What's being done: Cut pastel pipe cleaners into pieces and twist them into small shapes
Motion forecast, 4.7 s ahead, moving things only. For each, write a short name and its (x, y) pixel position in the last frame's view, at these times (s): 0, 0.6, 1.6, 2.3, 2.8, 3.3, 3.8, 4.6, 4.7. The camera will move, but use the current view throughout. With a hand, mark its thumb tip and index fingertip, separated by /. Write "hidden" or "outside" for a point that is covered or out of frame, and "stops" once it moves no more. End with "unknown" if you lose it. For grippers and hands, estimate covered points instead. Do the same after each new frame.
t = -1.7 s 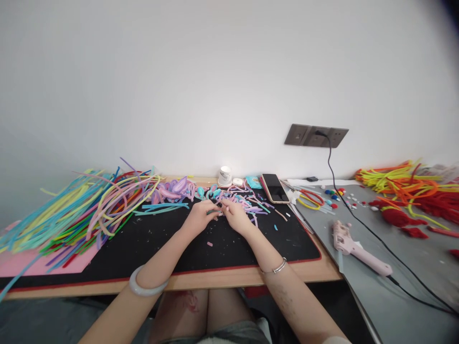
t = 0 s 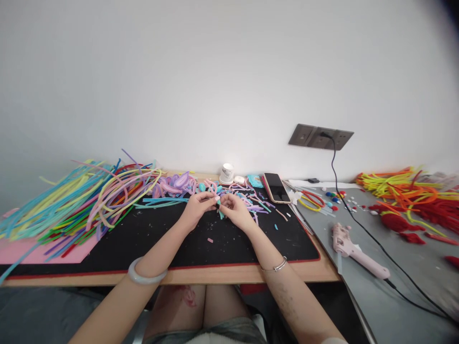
right hand: (220, 207)/(221, 204) (224, 202)/(221, 200) (228, 200)/(226, 199) (226, 201)/(226, 203) stops

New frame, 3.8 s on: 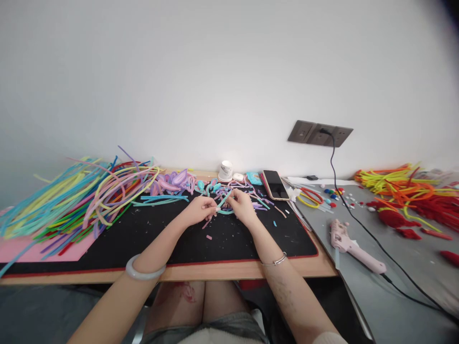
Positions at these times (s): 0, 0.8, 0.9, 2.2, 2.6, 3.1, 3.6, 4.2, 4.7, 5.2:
light blue pipe cleaner bundle: (222, 205) (220, 202) (220, 202) (222, 196) (225, 199) (223, 201) (221, 198) stops
left hand: (219, 208)/(215, 214) (218, 204)/(215, 210) (218, 205)/(215, 211) (220, 203)/(216, 210) (223, 207)/(219, 213) (221, 205)/(218, 210) (218, 199)/(217, 201) (213, 193)/(212, 194) stops

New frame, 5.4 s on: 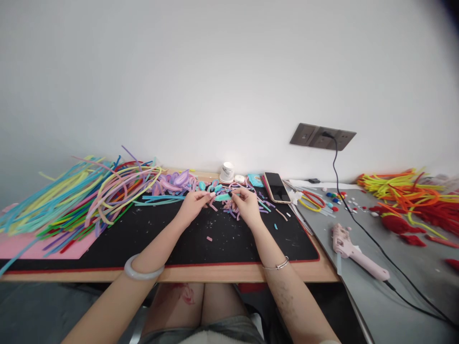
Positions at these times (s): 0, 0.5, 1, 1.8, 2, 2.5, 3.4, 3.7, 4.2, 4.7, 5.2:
light blue pipe cleaner bundle: (222, 198) (222, 201) (221, 199) (223, 197) (224, 196) (225, 197) (225, 198) (221, 197) (216, 208) (223, 205) (224, 207)
left hand: (215, 195)/(213, 201) (219, 200)/(216, 208) (216, 197)/(213, 204) (216, 196)/(215, 203) (217, 196)/(216, 202) (220, 201)/(216, 208) (219, 199)/(214, 208) (217, 199)/(211, 207) (220, 214)/(216, 218) (221, 203)/(218, 210) (219, 201)/(220, 202)
right hand: (232, 194)/(232, 196) (231, 195)/(231, 198) (229, 196)/(230, 199) (222, 203)/(221, 204) (223, 199)/(225, 207) (226, 197)/(230, 205) (224, 203)/(224, 206) (229, 199)/(232, 202) (215, 211)/(213, 204) (230, 198)/(231, 202) (227, 200)/(229, 204)

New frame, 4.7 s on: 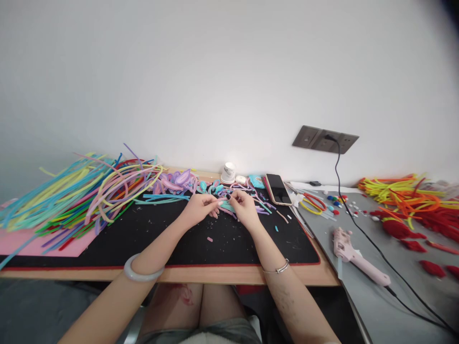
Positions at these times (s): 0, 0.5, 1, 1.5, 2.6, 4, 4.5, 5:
left hand: (222, 203)/(219, 210) (220, 201)/(221, 202) (217, 200)/(219, 199) (219, 201)/(220, 199) (221, 207)/(219, 214) (223, 204)/(221, 215) (225, 210)/(223, 220) (225, 211)/(223, 220)
right hand: (231, 199)/(232, 203) (229, 200)/(230, 205) (230, 196)/(227, 204) (224, 203)/(225, 210) (224, 205)/(223, 206) (225, 202)/(225, 205) (225, 205)/(228, 210) (224, 207)/(224, 207)

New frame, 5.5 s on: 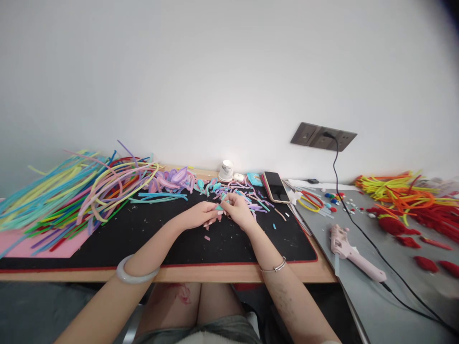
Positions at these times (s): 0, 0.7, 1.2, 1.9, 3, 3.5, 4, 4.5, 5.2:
light blue pipe cleaner bundle: (220, 206) (219, 203) (221, 200) (222, 201) (221, 201) (226, 198) (223, 195) (226, 195) (222, 197)
left hand: (223, 212)/(219, 219) (220, 203)/(214, 213) (219, 200)/(214, 212) (220, 206)/(215, 217) (221, 204)/(217, 214) (221, 196)/(216, 207) (220, 197)/(217, 207) (222, 203)/(219, 211) (220, 202)/(219, 210)
right hand: (222, 203)/(224, 206) (223, 199)/(224, 203) (220, 202)/(223, 208) (219, 204)/(220, 205) (221, 202)/(222, 204) (227, 198)/(223, 201) (226, 192)/(228, 201) (223, 198)/(227, 205) (226, 191)/(228, 204)

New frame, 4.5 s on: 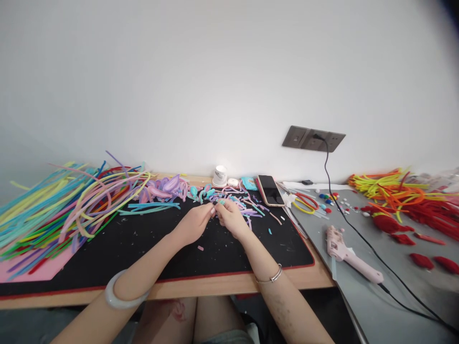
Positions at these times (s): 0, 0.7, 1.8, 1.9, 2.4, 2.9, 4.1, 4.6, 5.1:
light blue pipe cleaner bundle: (218, 203) (214, 205) (216, 203) (216, 204) (213, 211) (214, 209) (206, 196) (209, 201) (210, 203)
scissors with yellow and red handles: (299, 201) (299, 201) (299, 201) (299, 201) (299, 201) hidden (230, 223) stops
left hand: (214, 211)/(211, 219) (212, 209)/(212, 218) (211, 210)/(206, 219) (211, 210)/(206, 219) (213, 204)/(222, 212) (217, 209)/(219, 216) (206, 197)/(209, 203) (212, 204)/(213, 211) (214, 206)/(215, 213)
right hand: (215, 205)/(220, 212) (217, 199)/(221, 212) (215, 205)/(215, 212) (215, 205)/(215, 212) (278, 188)/(275, 183) unknown

